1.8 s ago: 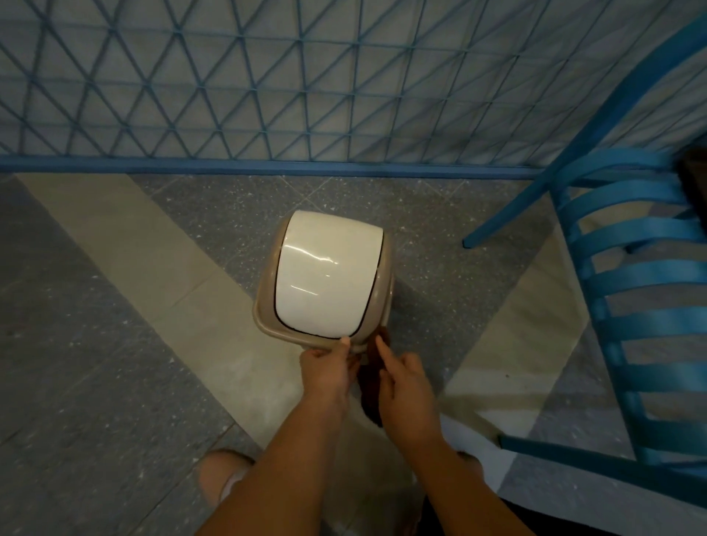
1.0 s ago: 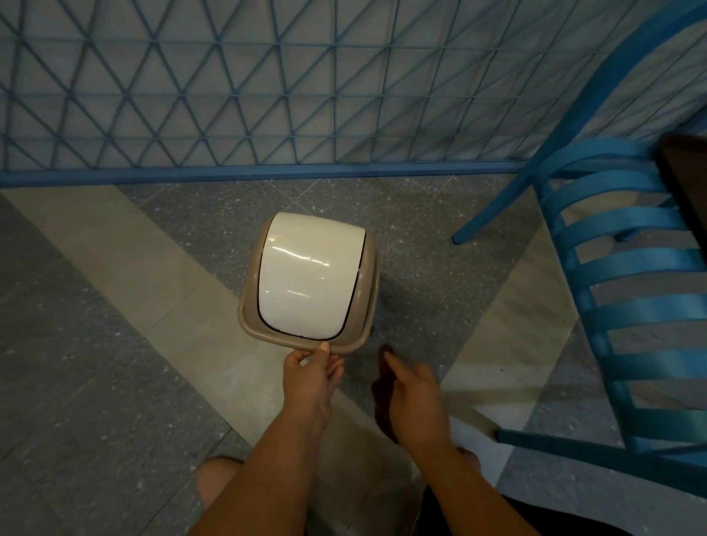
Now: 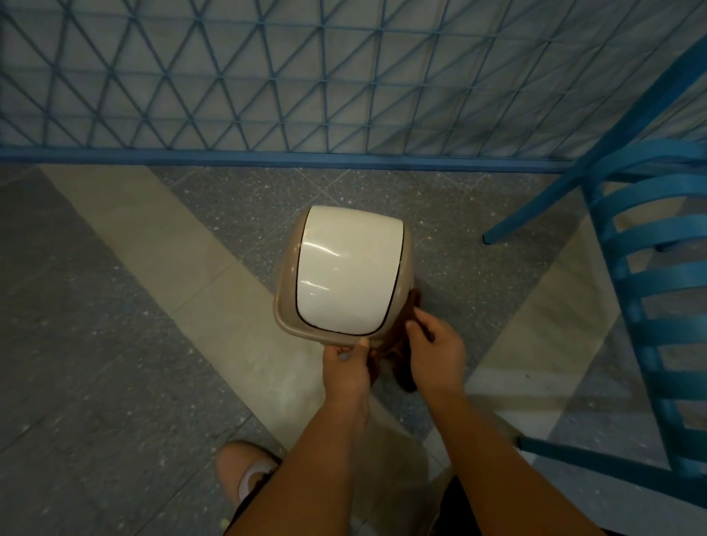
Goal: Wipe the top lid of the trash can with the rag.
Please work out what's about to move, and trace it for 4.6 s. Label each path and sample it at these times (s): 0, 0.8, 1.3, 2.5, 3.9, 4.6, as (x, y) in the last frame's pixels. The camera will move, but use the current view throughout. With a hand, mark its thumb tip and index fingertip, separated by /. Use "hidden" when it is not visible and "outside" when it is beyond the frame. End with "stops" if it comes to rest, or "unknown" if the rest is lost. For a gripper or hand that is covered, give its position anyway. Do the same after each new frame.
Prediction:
brown rag: (403, 343) (392, 227) (313, 217) (355, 231) (412, 313) (298, 346)
beige trash can with white swing lid: (346, 275) (347, 273) (344, 264) (352, 260) stops
left hand: (368, 340)/(358, 336) (329, 278)/(285, 246) (314, 276)/(277, 240) (339, 275)/(322, 194) stops
right hand: (412, 322)/(414, 305) (394, 235)/(394, 214) (312, 239)/(296, 221) (369, 251)/(348, 236) (416, 313)/(415, 291) (305, 331)/(308, 311)

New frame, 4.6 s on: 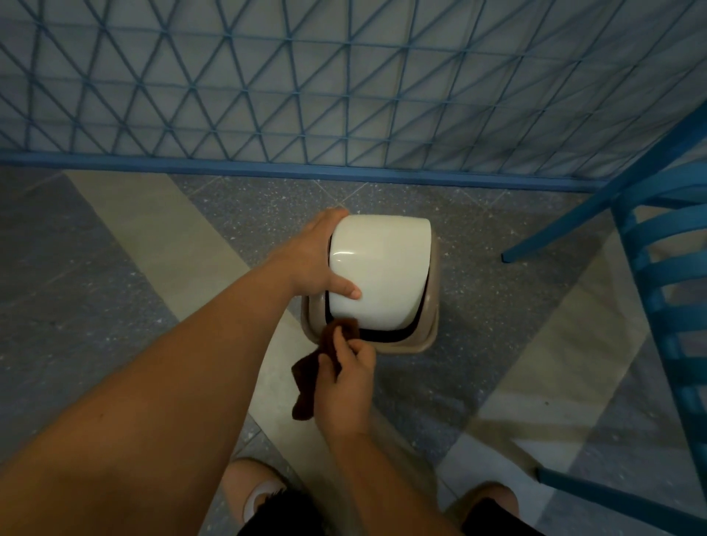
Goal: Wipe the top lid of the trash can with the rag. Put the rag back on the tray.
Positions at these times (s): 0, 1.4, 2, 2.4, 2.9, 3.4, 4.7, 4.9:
brown rag: (318, 367) (373, 330) (386, 313) (406, 310) (477, 287) (580, 292) outside outside
left hand: (359, 297)/(351, 214) (406, 293)/(409, 287) (250, 239)/(401, 286) (371, 277)/(373, 263) (431, 256)/(407, 263) (537, 265)/(466, 207) outside outside
right hand: (326, 351)/(329, 331) (384, 345)/(401, 239) (416, 243)/(397, 204) (453, 265)/(478, 226) (510, 272)/(529, 274) (631, 280)/(606, 251) outside outside

